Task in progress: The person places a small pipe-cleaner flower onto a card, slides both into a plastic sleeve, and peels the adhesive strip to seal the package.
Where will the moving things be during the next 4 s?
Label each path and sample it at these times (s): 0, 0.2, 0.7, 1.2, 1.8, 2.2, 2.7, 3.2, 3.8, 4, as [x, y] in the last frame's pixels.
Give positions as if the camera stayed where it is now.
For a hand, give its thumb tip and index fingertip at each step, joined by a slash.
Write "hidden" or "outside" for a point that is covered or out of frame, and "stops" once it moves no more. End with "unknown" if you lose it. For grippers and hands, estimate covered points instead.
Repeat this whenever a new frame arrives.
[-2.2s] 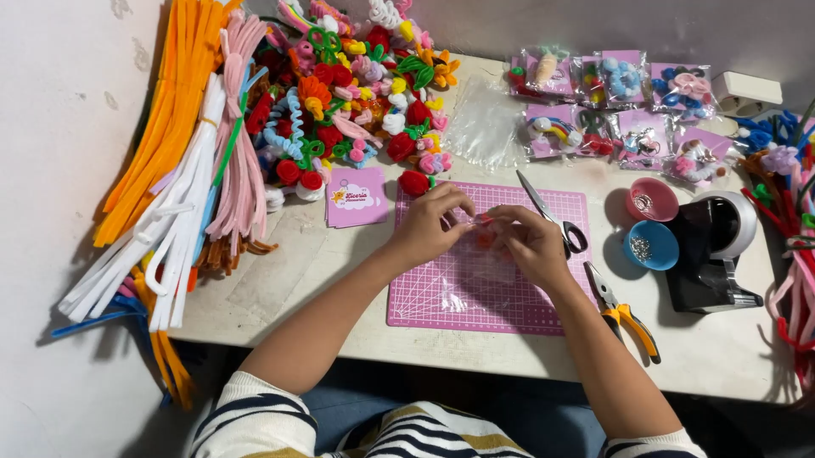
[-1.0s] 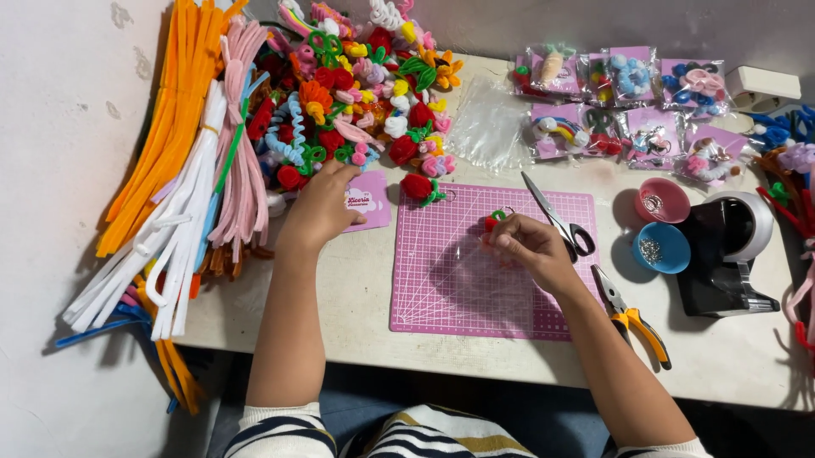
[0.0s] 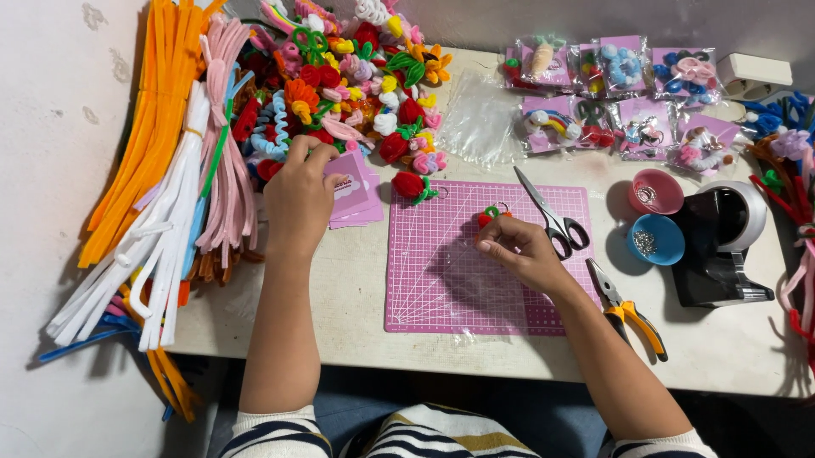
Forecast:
clear plastic sleeve: [481, 290] [482, 290] [475, 280] [471, 272] [472, 269] [473, 271] [472, 268] [482, 262] stops
purple logo card: [346, 182] [349, 180] [457, 214] [462, 231] [465, 236] [464, 232] [465, 245] [495, 217] [518, 203] [513, 205]
left hand: [342, 177]/[335, 163] [349, 174]/[342, 170] [440, 200]/[431, 195] [452, 213]/[445, 213] [459, 217]/[455, 217] [453, 209]/[452, 212] [464, 219]/[465, 227] [474, 252]/[459, 198] [468, 239]/[466, 202] [468, 243]/[466, 213]
right hand: [477, 241]/[483, 248] [477, 241]/[483, 249] [479, 253]/[482, 258] [484, 248]/[491, 245] [482, 244]/[485, 206] [486, 247]/[489, 204] [486, 248]/[488, 202] [510, 223]/[533, 177] [545, 207]/[564, 194] [541, 210]/[563, 199]

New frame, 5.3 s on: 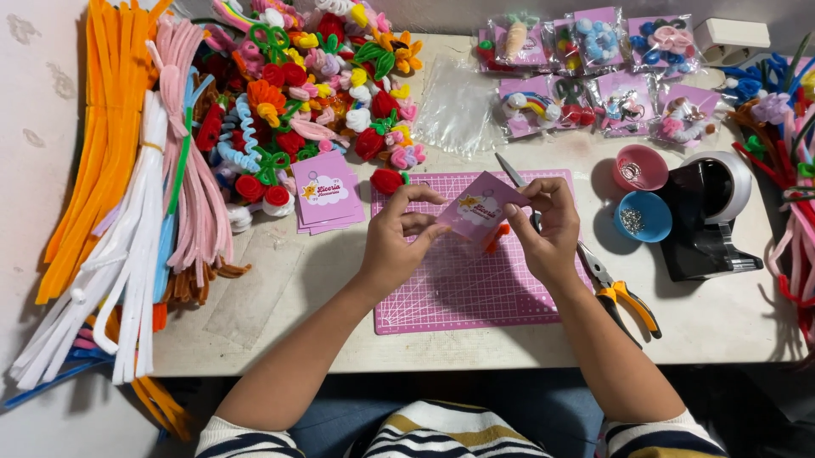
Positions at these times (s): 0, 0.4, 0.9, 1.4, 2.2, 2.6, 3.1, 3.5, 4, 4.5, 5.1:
clear plastic sleeve: [463, 248] [455, 244] [433, 229] [444, 268] [455, 275] [443, 280] [448, 273] [448, 272] [438, 278] [438, 278] [450, 260]
purple logo card: [481, 210] [455, 235] [431, 223] [447, 256] [452, 280] [438, 285] [445, 277] [446, 276] [432, 284] [432, 285] [445, 266]
orange and red pipe-cleaner flower with green leaves: [497, 234] [497, 234] [483, 219] [501, 204] [479, 217] [470, 227] [474, 220] [480, 214] [462, 243] [459, 244] [465, 221]
left hand: [444, 227]/[436, 200] [441, 224]/[439, 185] [420, 203]/[416, 198] [443, 218]/[437, 220] [458, 238]/[465, 237] [456, 239]/[462, 234] [457, 241]/[464, 235] [457, 240]/[465, 234] [461, 242]/[466, 234] [460, 238]/[461, 233] [440, 257]/[444, 218]
right hand: [509, 205]/[529, 197] [478, 222]/[475, 208] [476, 231]/[476, 192] [499, 215]/[507, 194] [485, 225]/[483, 195] [483, 224]/[478, 202] [489, 227]/[501, 214] [497, 224]/[513, 210] [474, 233]/[460, 221] [469, 237]/[469, 223] [482, 232]/[490, 193]

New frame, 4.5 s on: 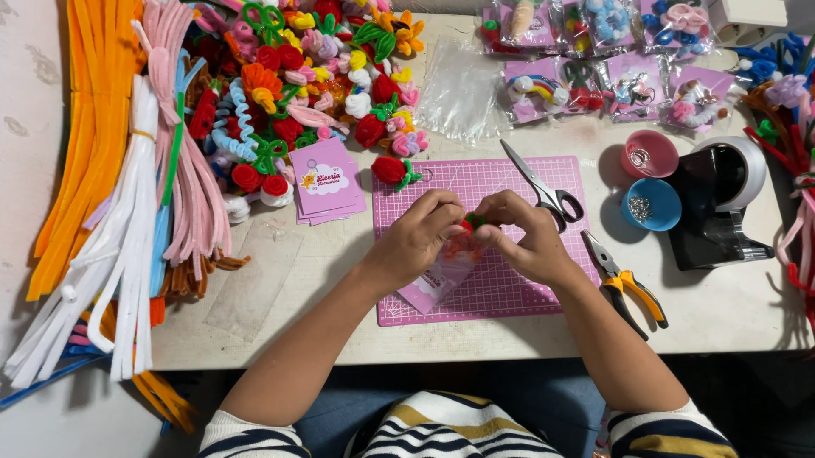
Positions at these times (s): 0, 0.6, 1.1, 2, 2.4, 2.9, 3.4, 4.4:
clear plastic sleeve: [442, 270] [454, 251] [453, 235] [460, 209] [453, 205] [458, 205] [461, 209] [455, 205]
purple logo card: [436, 276] [449, 257] [446, 239] [451, 210] stops
orange and red pipe-cleaner flower with green leaves: [466, 237] [471, 211] [475, 212] [467, 202] [460, 201] [462, 205] [464, 209] [467, 199]
left hand: [465, 228]/[466, 223] [444, 247]/[447, 207] [440, 214]/[439, 190] [449, 204]/[459, 177] [446, 211]/[443, 190] [448, 215]/[442, 191] [449, 219]/[446, 193] [450, 210]/[447, 192]
right hand: [474, 227]/[474, 213] [487, 221]/[495, 182] [493, 203]/[500, 188] [505, 192]/[513, 170] [502, 200]/[505, 172] [526, 179]/[499, 195] [517, 187]/[496, 203] [509, 200]/[496, 189]

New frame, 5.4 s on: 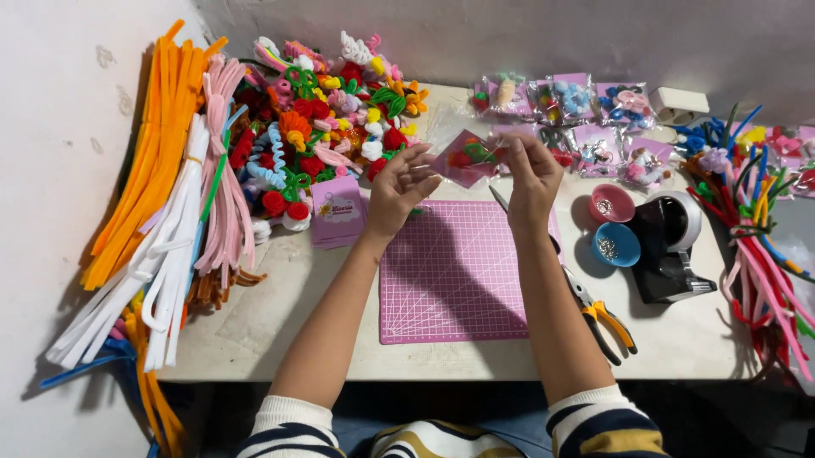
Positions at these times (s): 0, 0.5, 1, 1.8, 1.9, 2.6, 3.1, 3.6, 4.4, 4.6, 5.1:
clear plastic sleeve: [467, 155] [457, 196] [454, 207] [464, 206] [462, 205] [465, 204] [470, 211] [465, 208] [463, 212] [464, 214] [470, 213]
purple logo card: [465, 159] [456, 202] [453, 213] [462, 212] [460, 210] [465, 204] [470, 211] [465, 208] [463, 212] [464, 210] [472, 209]
orange and red pipe-cleaner flower with green leaves: [470, 154] [460, 192] [458, 203] [468, 204] [466, 203] [466, 202] [467, 211] [465, 208] [463, 216] stops
left hand: [440, 181]/[426, 145] [451, 195]/[445, 181] [463, 197]/[456, 186] [464, 215]/[457, 192] [462, 213]/[454, 192] [465, 215]/[462, 189] [461, 228]/[464, 194] [463, 225]/[464, 196] [464, 222]/[466, 190] [465, 219]/[463, 184] [463, 215]/[456, 178]
right hand: [516, 138]/[502, 133] [482, 175]/[476, 165] [464, 179]/[472, 163] [484, 175]/[497, 154] [483, 175]/[496, 153] [537, 172]/[511, 158] [504, 188]/[505, 189] [486, 199]/[492, 197] [478, 201]/[477, 200] [492, 186]/[476, 202] [491, 188]/[506, 202]

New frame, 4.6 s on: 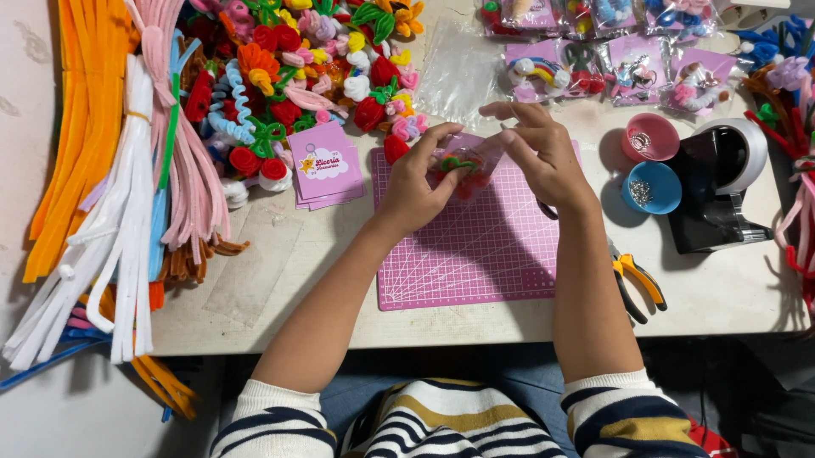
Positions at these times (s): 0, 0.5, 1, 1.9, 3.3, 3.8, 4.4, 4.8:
clear plastic sleeve: [466, 165] [473, 165] [452, 130] [446, 137] [450, 142] [452, 150] [448, 151] [450, 157]
purple logo card: [466, 160] [476, 160] [452, 122] [446, 129] [450, 143] [452, 152] stops
orange and red pipe-cleaner flower with green leaves: [463, 172] [468, 174] [456, 139] [449, 142] [447, 147] [450, 154] [446, 153] [447, 163]
left hand: [468, 171]/[464, 128] [466, 167]/[455, 121] [440, 141]/[422, 110] [441, 137]/[426, 122] [431, 123]/[426, 127] [429, 130]/[417, 126] [430, 125]/[410, 111] [428, 126]/[407, 110]
right hand: [499, 130]/[481, 150] [498, 132]/[518, 148] [487, 143]/[487, 122] [472, 172]/[473, 152] [497, 114]/[492, 118] [489, 126]/[499, 103] [468, 138]/[471, 135] [473, 139]/[481, 126]

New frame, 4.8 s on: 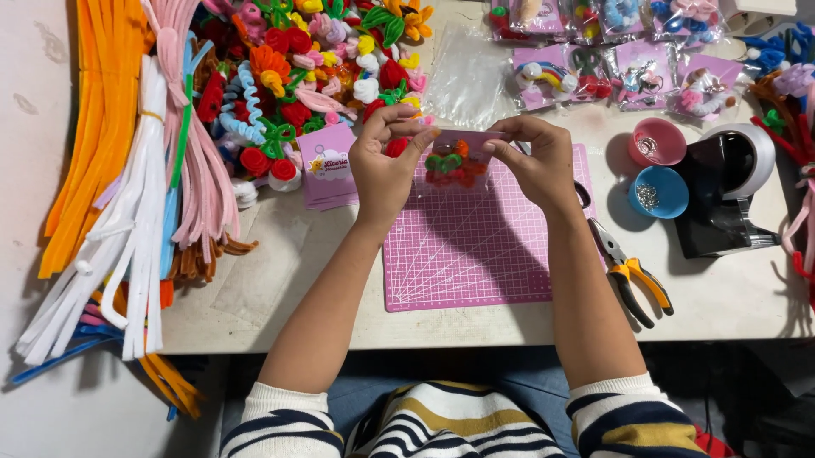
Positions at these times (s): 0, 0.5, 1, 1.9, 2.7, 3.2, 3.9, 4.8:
clear plastic sleeve: [457, 160] [458, 161] [486, 143] [461, 154] [475, 173] [474, 174] [473, 178] [477, 182]
purple logo card: [457, 155] [458, 155] [488, 139] [461, 154] [475, 173] [474, 174] [473, 178] [477, 182]
orange and red pipe-cleaner flower with green leaves: [455, 167] [457, 170] [480, 149] [488, 135] [504, 167] [504, 168] [504, 172] [506, 177]
piece of clear tape: hidden hidden hidden hidden [755, 202] [755, 234] [744, 238] [747, 253]
left hand: [437, 130]/[416, 114] [440, 129]/[432, 116] [477, 159]/[470, 134] [452, 151]/[448, 143] [461, 167]/[465, 154] [461, 170]/[465, 159] [464, 171]/[469, 157] [467, 176]/[471, 162]
right hand: [480, 143]/[488, 130] [480, 135]/[485, 136] [501, 120]/[504, 124] [627, 178]/[617, 168] [773, 195]/[765, 200] [776, 230]/[805, 203] [751, 247]/[753, 239] [741, 253]/[793, 245]

